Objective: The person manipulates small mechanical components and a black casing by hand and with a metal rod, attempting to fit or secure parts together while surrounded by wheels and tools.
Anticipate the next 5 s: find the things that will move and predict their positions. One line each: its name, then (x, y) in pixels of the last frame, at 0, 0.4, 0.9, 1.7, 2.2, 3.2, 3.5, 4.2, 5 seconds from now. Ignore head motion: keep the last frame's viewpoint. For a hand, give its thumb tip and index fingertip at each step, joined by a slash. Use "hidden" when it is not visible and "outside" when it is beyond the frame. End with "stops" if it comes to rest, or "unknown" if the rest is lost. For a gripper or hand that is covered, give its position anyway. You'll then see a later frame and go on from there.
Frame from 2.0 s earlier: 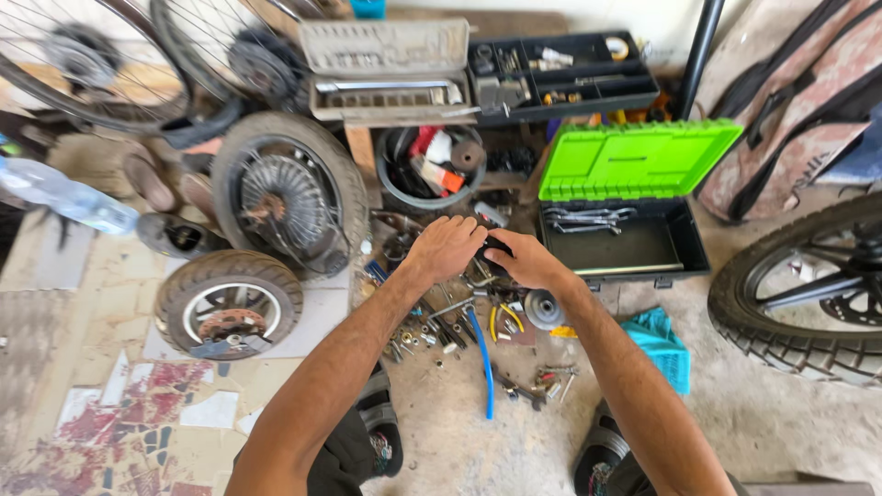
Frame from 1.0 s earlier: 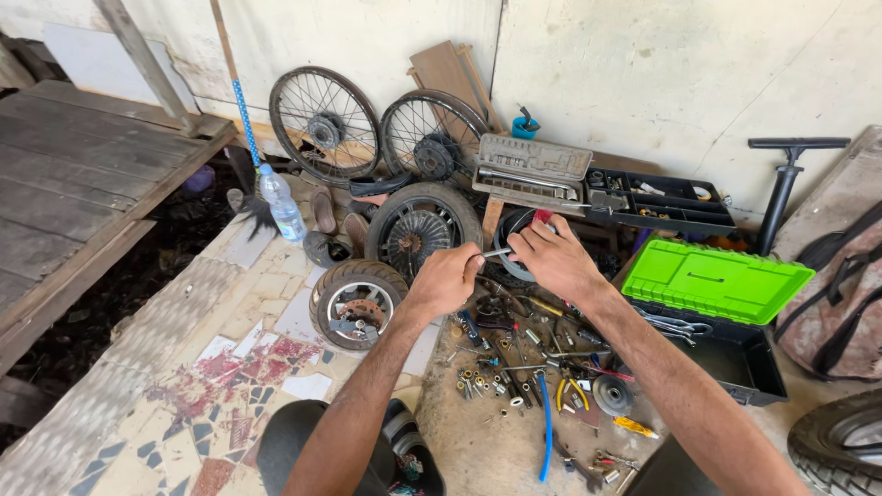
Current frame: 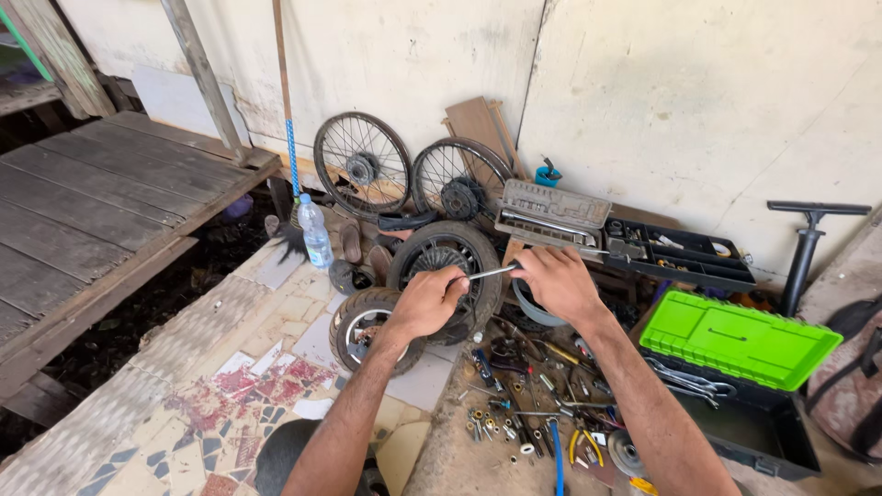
L-shaped metal hex wrench: (491, 273) (481, 246) (491, 260) (479, 264) (481, 242) (474, 273) (484, 280) (491, 269) (478, 245)
black cloth: (510, 270) (495, 257) (482, 264) (483, 245) (470, 243) (470, 260) hidden hidden (489, 260)
left hand: (466, 282)/(460, 287) (470, 277)/(478, 288) (476, 287)/(476, 282) (477, 270)/(481, 287) (473, 263)/(484, 279) (474, 275)/(474, 285) (483, 285)/(478, 301) (481, 274)/(482, 297) (472, 266)/(477, 276)
right hand: (514, 273)/(524, 262) (519, 248)/(500, 246) (490, 252)/(480, 255) (496, 228)/(484, 239) (479, 223)/(470, 237) (490, 272)/(480, 242) (496, 279)/(486, 267) (498, 256)/(501, 246) (485, 260)/(476, 252)

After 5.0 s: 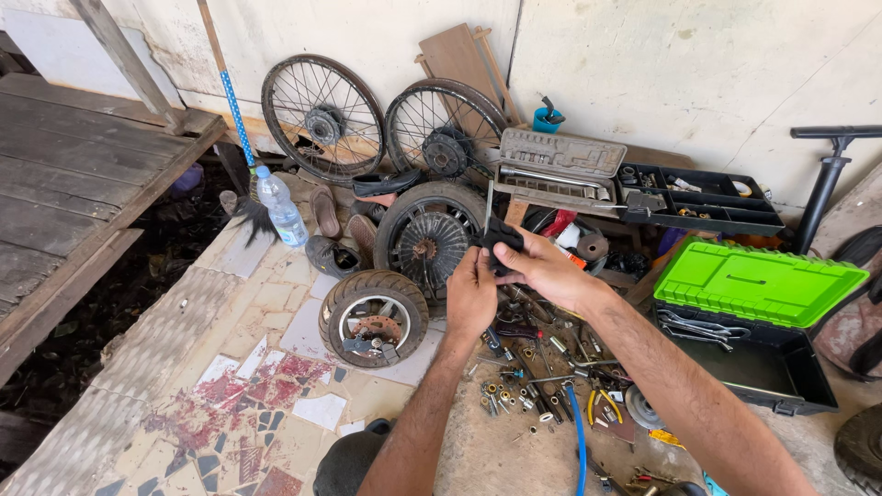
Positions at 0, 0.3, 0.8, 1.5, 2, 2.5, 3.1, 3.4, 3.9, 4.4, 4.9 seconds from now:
L-shaped metal hex wrench: (488, 225) (503, 230) (505, 251) (530, 263) (525, 259) (552, 279) (512, 268) (535, 261) (570, 288) (564, 264) (568, 289)
black cloth: (503, 241) (507, 245) (523, 234) (548, 245) (552, 269) (560, 272) (554, 294) (587, 272) (598, 258) (598, 263) (589, 271)
left hand: (484, 251)/(490, 262) (496, 261)/(491, 267) (509, 269)/(500, 276) (530, 281)/(514, 293) (516, 286)/(507, 301) (543, 278)/(524, 291) (497, 241)/(509, 253) (508, 247)/(518, 253) (567, 306)/(560, 312) (553, 282)/(558, 308) (573, 294)/(571, 305)
right hand: (501, 244)/(485, 232) (499, 244)/(488, 233) (516, 216)/(509, 220) (537, 232)/(532, 242) (564, 250)/(555, 251) (553, 258)/(543, 256) (536, 300)/(536, 276) (573, 262)/(569, 250) (604, 246)/(603, 247) (628, 242)/(602, 246) (579, 260)/(575, 269)

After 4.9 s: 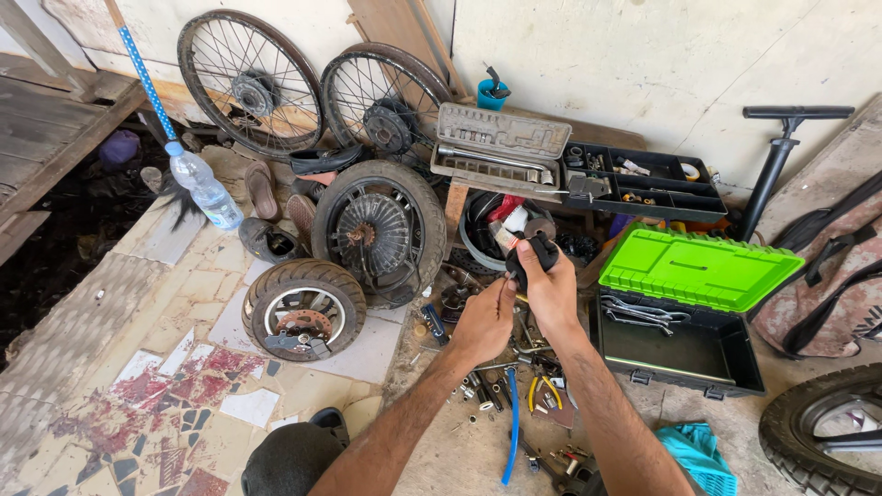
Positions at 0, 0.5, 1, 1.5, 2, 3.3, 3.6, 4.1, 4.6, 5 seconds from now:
L-shaped metal hex wrench: (510, 277) (501, 259) (507, 255) (524, 300) (509, 288) (514, 269) (497, 273) (504, 275) (505, 279) (502, 282)
black cloth: (532, 258) (533, 255) (545, 248) (552, 264) (538, 263) (575, 251) (516, 258) (533, 259) (540, 257) (528, 270)
left hand: (513, 283)/(513, 294) (495, 273)/(488, 289) (495, 273)/(492, 290) (526, 299)/(519, 328) (504, 298)/(483, 305) (499, 283)/(483, 300) (496, 276)/(485, 291) (499, 287)/(479, 300) (494, 293)/(475, 306) (495, 292)/(509, 305)
right hand: (522, 246)/(518, 255) (521, 250)/(530, 247) (577, 227)/(546, 224) (544, 245)/(533, 277) (518, 250)/(544, 270) (584, 216)/(559, 244) (509, 255)/(507, 241) (525, 257)/(537, 250) (525, 245)/(532, 263) (523, 253)/(508, 268)

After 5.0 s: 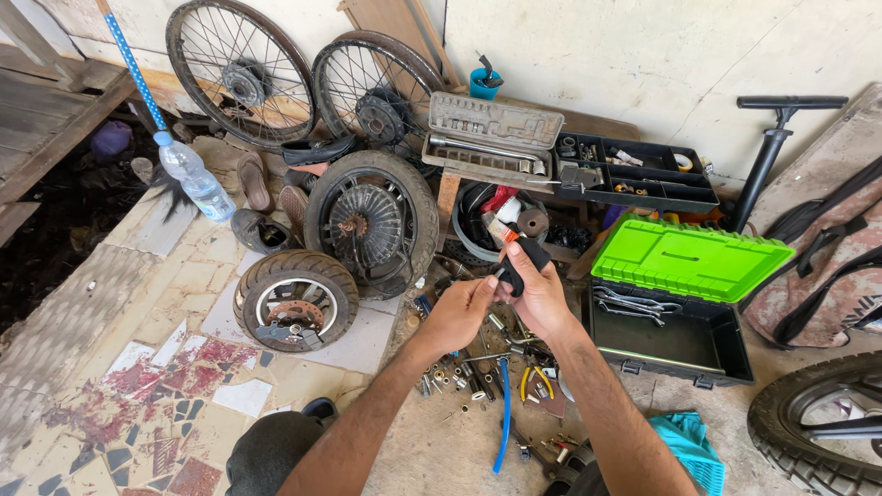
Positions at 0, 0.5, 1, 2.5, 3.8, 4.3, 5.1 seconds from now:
L-shaped metal hex wrench: (498, 276) (499, 269) (499, 276) (517, 284) (526, 265) (501, 256) (520, 273)
black cloth: (524, 263) (529, 253) (533, 261) (554, 261) (571, 247) (526, 250) (537, 258)
left hand: (490, 285)/(504, 298) (493, 280)/(476, 292) (490, 288)/(473, 304) (507, 293)/(486, 320) (510, 280)/(492, 298) (496, 270)/(499, 289) (517, 286)/(504, 294)
right hand: (519, 246)/(503, 262) (514, 246)/(513, 258) (517, 249)/(525, 263) (528, 254)/(535, 273) (561, 232)/(547, 241) (533, 245)/(518, 227) (533, 242)/(520, 248)

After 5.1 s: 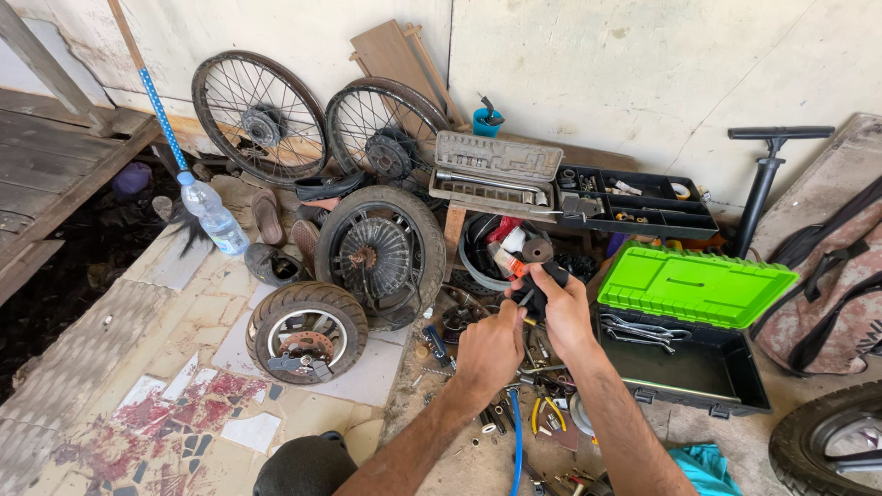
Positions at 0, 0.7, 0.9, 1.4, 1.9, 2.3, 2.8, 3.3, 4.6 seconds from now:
L-shaped metal hex wrench: (525, 299) (527, 303) (532, 339) (520, 328) (510, 319) (535, 322) (519, 321) (499, 276) (501, 297)
black cloth: (542, 284) (543, 290) (531, 295) (508, 315) (515, 328) (513, 336) (545, 317) (545, 299) (539, 287)
left hand: (523, 312)/(510, 320) (529, 315)/(511, 319) (510, 300)/(499, 290) (498, 296)/(492, 297) (502, 313)/(497, 323) (511, 323)/(500, 331) (502, 312)/(488, 328) (467, 288)/(463, 310) (480, 324)/(471, 335)
right hand: (536, 268)/(524, 274) (543, 273)/(531, 279) (521, 284)/(514, 289) (492, 329)/(491, 305) (529, 337)/(522, 321) (522, 350)/(521, 327) (530, 300)/(548, 311) (548, 271)/(538, 275) (558, 252)/(531, 262)

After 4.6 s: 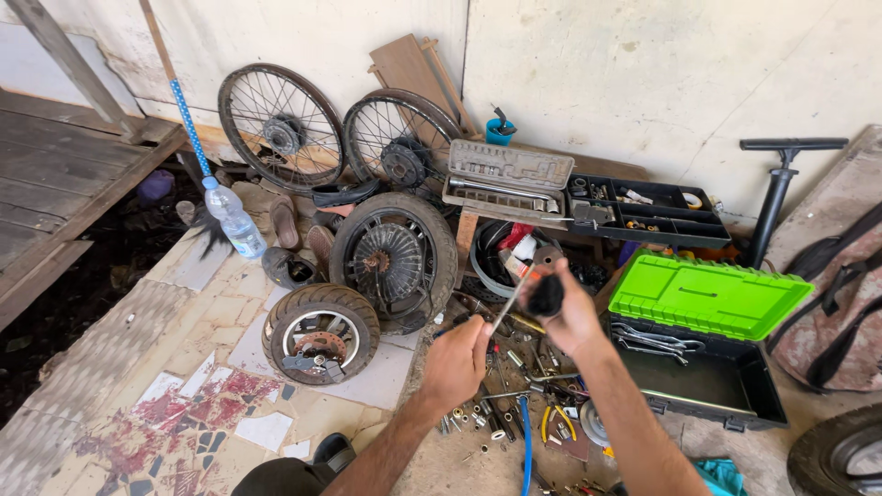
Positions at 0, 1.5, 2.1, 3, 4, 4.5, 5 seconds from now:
L-shaped metal hex wrench: (509, 303) (514, 327) hidden hidden (496, 319) (517, 307) (539, 295)
black cloth: (546, 295) (568, 282) (494, 333) (500, 336) (553, 298) (535, 320) (561, 299)
left hand: (487, 329)/(479, 340) (488, 327)/(478, 350) (485, 319)/(490, 333) (496, 310)/(489, 324) (480, 280)/(472, 309) (523, 292)/(521, 308) (525, 308)/(523, 305)
right hand: (565, 261)/(538, 271) (582, 254)/(572, 244) (477, 354)/(474, 298) (488, 351)/(489, 279) (534, 315)/(548, 272) (519, 323)/(522, 306) (553, 289)/(552, 285)

